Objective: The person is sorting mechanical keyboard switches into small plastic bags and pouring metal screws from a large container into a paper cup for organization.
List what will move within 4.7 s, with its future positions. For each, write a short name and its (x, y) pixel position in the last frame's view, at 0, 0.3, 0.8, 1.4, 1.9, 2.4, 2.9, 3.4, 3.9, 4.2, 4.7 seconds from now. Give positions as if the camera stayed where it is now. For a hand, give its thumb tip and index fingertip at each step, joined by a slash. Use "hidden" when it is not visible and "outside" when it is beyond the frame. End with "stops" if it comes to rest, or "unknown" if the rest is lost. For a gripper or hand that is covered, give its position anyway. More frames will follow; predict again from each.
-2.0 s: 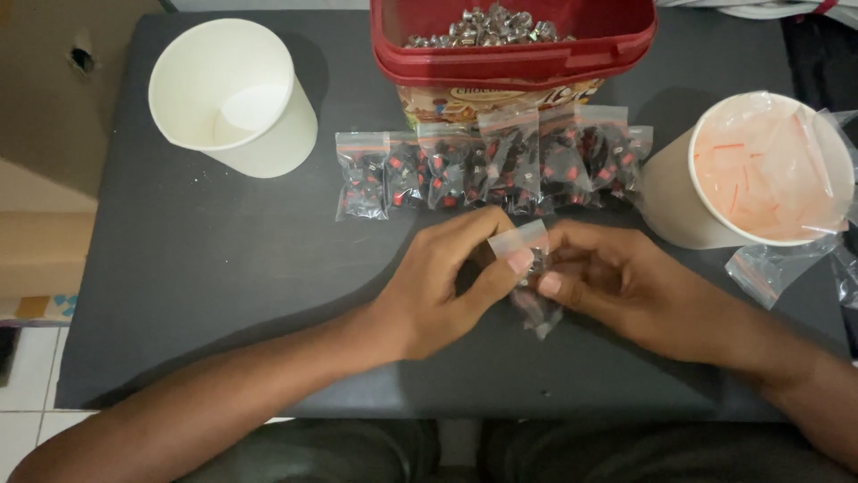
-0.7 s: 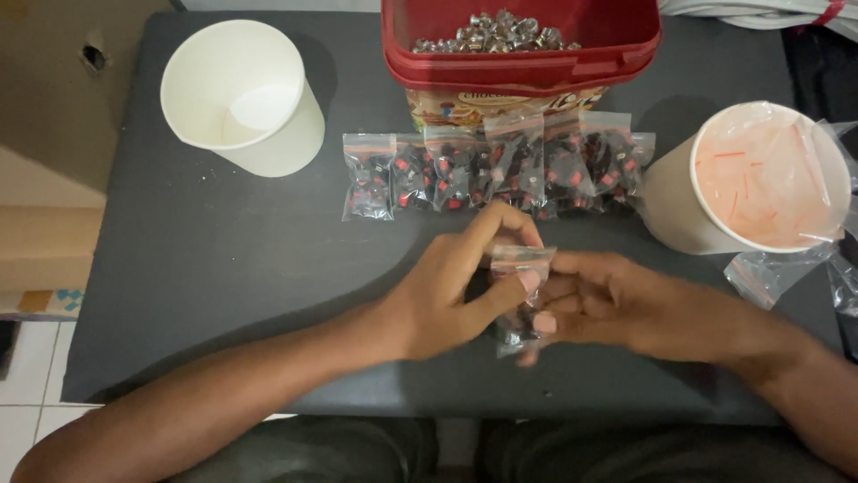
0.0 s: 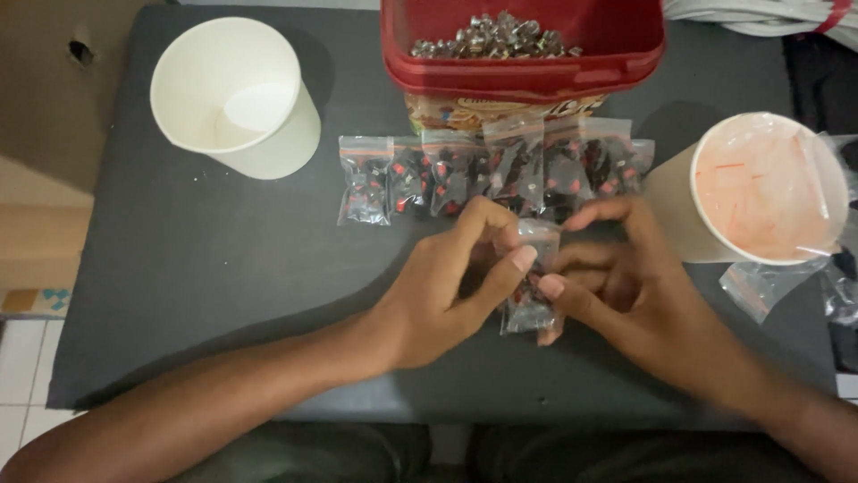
small zip bag of switches: (531, 278) (543, 237) (495, 144) (487, 140) (460, 132) (459, 127) (460, 127) (464, 129) (467, 119) (466, 114) hidden
left hand: (526, 259)/(509, 257) (545, 316)/(530, 208) (476, 199)/(485, 99) (454, 199)/(479, 153) (451, 189)/(454, 160) (448, 180)/(449, 161) (445, 170)/(449, 129) (458, 178)/(452, 127) (468, 183)/(464, 126) (465, 164)/(466, 114) outside
right hand: (548, 285)/(567, 234) (581, 272)/(571, 248) (536, 282)/(514, 214) (510, 307)/(498, 223) (494, 305)/(484, 231) (479, 289)/(474, 212) (468, 250)/(470, 173) (475, 247)/(469, 174) (474, 244)/(467, 164) (502, 233)/(489, 183) (634, 11)/outside

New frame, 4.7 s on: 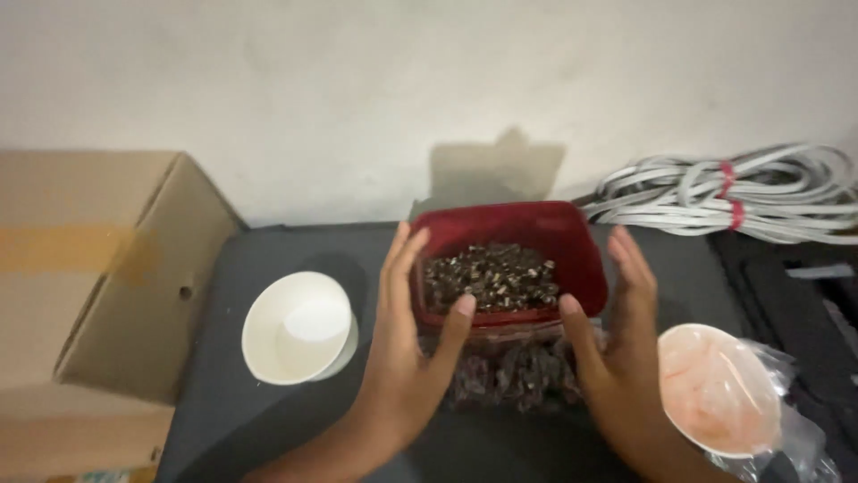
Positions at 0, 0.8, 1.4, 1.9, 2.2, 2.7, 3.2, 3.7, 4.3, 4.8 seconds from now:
red plastic tub: (508, 268) (493, 269) (453, 308) (490, 321) (544, 297) (504, 313) (401, 259) (350, 251) (319, 270) (309, 266)
white paper cup: (299, 327) (299, 327) (299, 327) (299, 327) (299, 327) (310, 365) (288, 388) stops
left hand: (465, 298)/(427, 230) (416, 326)/(381, 240) (347, 405)/(304, 297) (317, 377)/(329, 290) (319, 412)/(295, 303) outside/(298, 433) (248, 333)/(256, 277) (252, 335)/(237, 305) (219, 337)/(215, 330) (225, 342)/(215, 328)
right hand: (572, 305)/(609, 244) (566, 300)/(580, 243) (536, 233)/(543, 231) (567, 232)/(566, 204) (623, 214)/(621, 178) (578, 240)/(580, 201) (479, 156)/(493, 135) (384, 154)/(421, 176) (355, 196)/(401, 233) (347, 213)/(314, 217)

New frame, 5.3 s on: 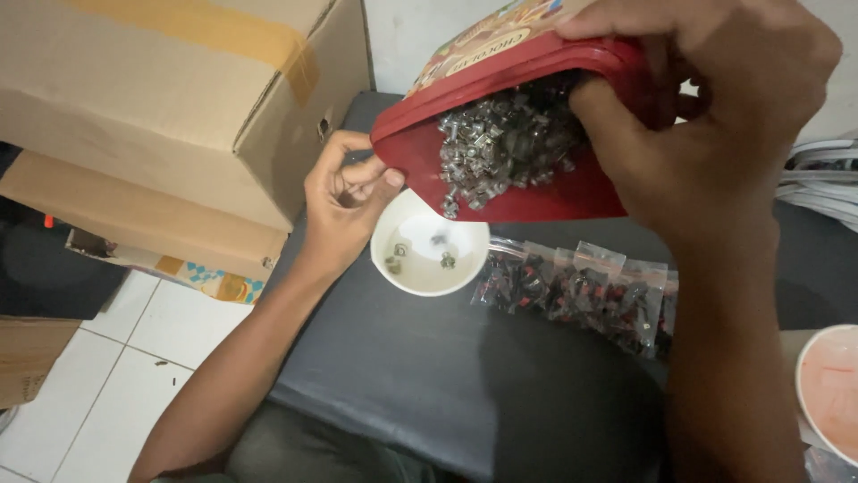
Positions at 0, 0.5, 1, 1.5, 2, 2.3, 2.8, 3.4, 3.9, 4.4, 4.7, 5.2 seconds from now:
red plastic tub: (516, 117) (517, 117) (520, 116) (530, 110) (519, 117) (512, 120) (506, 121) (505, 116) (504, 118) (502, 117) (499, 117) (494, 118)
right hand: (610, 62)/(576, 39) (595, 55)/(570, 42) (584, 67)/(556, 55) (589, 70)/(564, 59) (582, 80)/(553, 58) (574, 87)/(547, 71) (565, 101)/(539, 76) (561, 114)/(524, 94) (552, 106)/(526, 88) (543, 97)/(522, 74) (548, 108)/(529, 73) (555, 111)/(533, 95)

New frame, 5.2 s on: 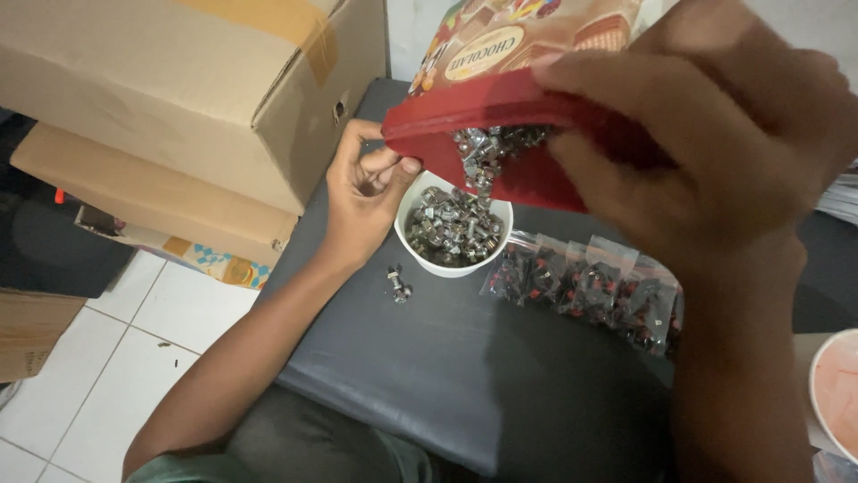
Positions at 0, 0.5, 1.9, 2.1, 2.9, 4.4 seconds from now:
red plastic tub: (516, 98) (515, 99) (630, 111) (642, 105) (737, 183) (722, 182)
left hand: (413, 161)/(397, 150) (410, 163)/(395, 152) (443, 177)/(474, 122) (502, 146)/(527, 104) (647, 158)/(618, 184) (627, 151)/(605, 160)

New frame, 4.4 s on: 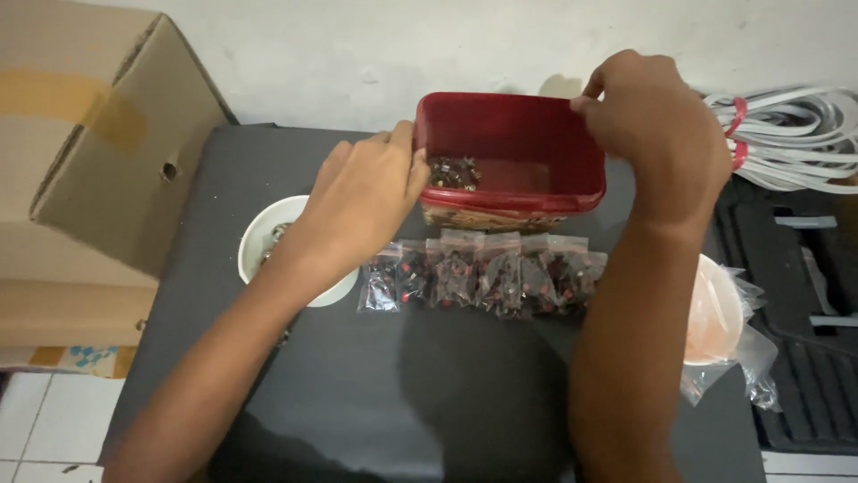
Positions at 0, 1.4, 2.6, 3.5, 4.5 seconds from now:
red plastic tub: (511, 158) (431, 177) stops
left hand: (418, 152)/(410, 164) (136, 261)/(226, 223) (296, 338)/(260, 260) (292, 336)/(245, 237) (268, 319)/(249, 245)
right hand: (582, 96)/(596, 103) (311, 311)/(309, 205) (323, 276)/(267, 194) (326, 274)/(265, 214) (323, 268)/(262, 227)

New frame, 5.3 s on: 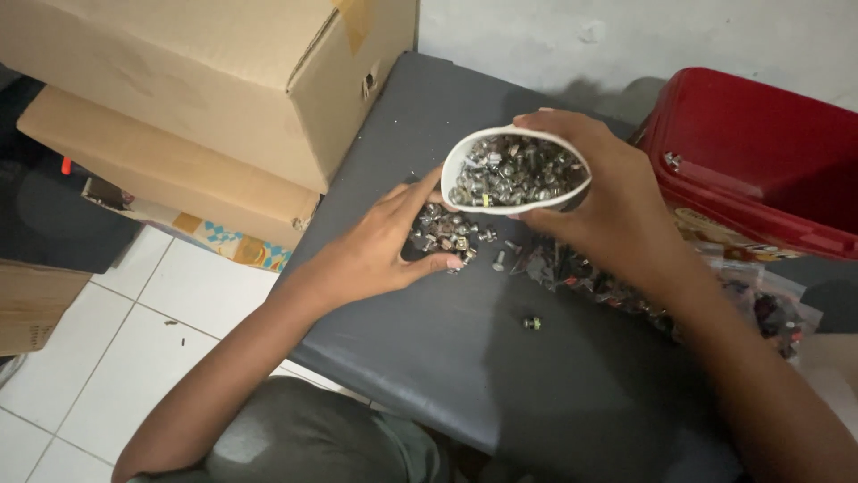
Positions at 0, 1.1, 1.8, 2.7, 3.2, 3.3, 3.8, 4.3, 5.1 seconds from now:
handful of metal screws: (448, 233) (450, 242) (448, 246) (451, 257) (463, 260) (462, 258) (464, 261) (462, 245) hidden
left hand: (460, 263)/(449, 167) (444, 278)/(448, 211) (432, 274)/(447, 220) (439, 291)/(452, 226) (452, 264)/(455, 256) (439, 263)/(449, 256) (471, 288)/(460, 258) (464, 272)/(469, 265) (448, 279)/(484, 266)
right hand: (517, 215)/(522, 122) (560, 327)/(506, 276) (467, 282)/(489, 268) (498, 298)/(478, 267) (501, 293)/(482, 273) (495, 287)/(484, 278) (479, 300)/(471, 268) (503, 285)/(483, 280) (498, 278)/(502, 259)

